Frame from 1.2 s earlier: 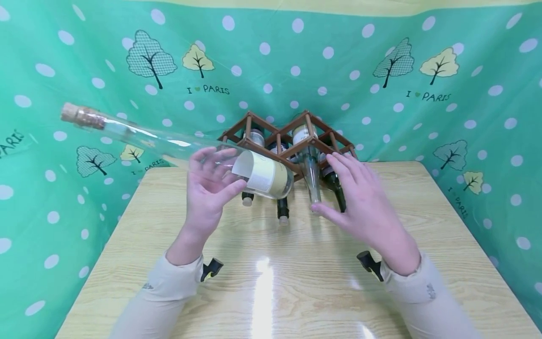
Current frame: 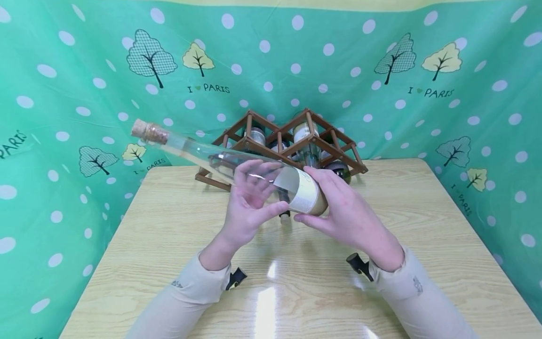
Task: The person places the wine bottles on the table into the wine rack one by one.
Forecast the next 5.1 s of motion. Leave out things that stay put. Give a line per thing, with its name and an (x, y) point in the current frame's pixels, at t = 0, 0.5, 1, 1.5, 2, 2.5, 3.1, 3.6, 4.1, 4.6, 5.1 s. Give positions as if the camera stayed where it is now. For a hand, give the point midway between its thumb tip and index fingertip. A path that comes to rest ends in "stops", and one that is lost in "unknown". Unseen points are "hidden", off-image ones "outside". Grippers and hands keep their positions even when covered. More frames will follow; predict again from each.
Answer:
clear glass wine bottle with white label and cork: (244, 170) (248, 171) (250, 173) (263, 168) (271, 165) (272, 167) (268, 175) (266, 182) (265, 187) (265, 187) (260, 187)
left hand: (270, 184) (276, 183) (276, 179) (267, 182) (267, 201) (252, 195) (247, 185) (249, 186) (252, 187) (253, 190) (248, 190)
right hand: (297, 194) (302, 194) (311, 184) (322, 177) (327, 174) (327, 173) (322, 176) (319, 180) stops

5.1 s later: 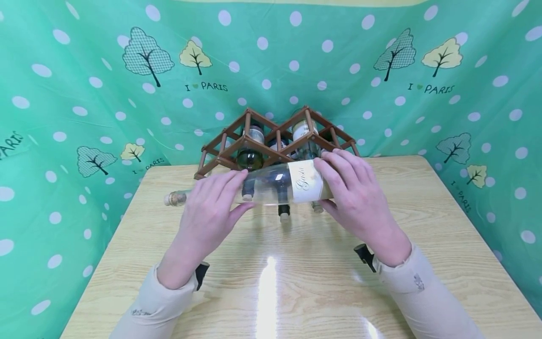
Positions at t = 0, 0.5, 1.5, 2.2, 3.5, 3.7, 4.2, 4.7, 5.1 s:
clear glass wine bottle with white label and cork: (258, 186) (251, 180) (204, 180) (181, 190) (177, 214) (177, 214) (178, 212) (180, 209) (183, 208)
left hand: (246, 190) (230, 186) (183, 187) (156, 201) (161, 224) (162, 224) (163, 220) (164, 218) (168, 217)
right hand: (316, 181) (322, 174) (342, 172) (362, 180) (366, 182) stops

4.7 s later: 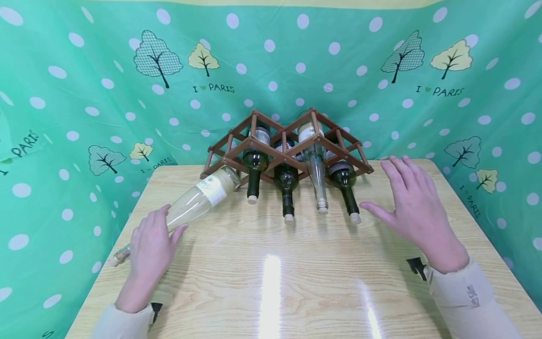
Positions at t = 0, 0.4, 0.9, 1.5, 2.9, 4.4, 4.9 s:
clear glass wine bottle with white label and cork: (186, 208) (190, 207) (194, 207) (205, 209) (218, 203) (226, 190) (227, 186)
left hand: (171, 216) (175, 216) (180, 216) (192, 224) (209, 213) (219, 200) (221, 198)

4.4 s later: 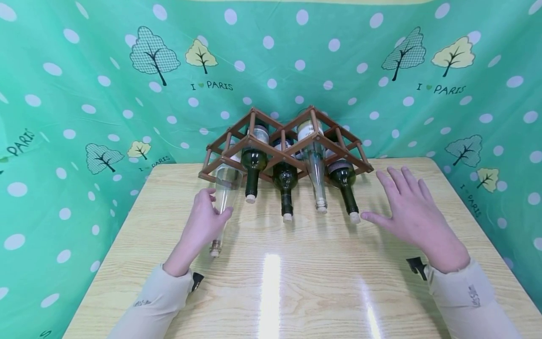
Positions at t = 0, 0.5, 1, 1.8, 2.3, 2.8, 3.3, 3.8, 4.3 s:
clear glass wine bottle with white label and cork: (224, 189) (225, 185) (226, 181) (229, 175) stops
left hand: (217, 200) (219, 197) (220, 193) (223, 187) (223, 186) (224, 185) (224, 185) (223, 185) (217, 184)

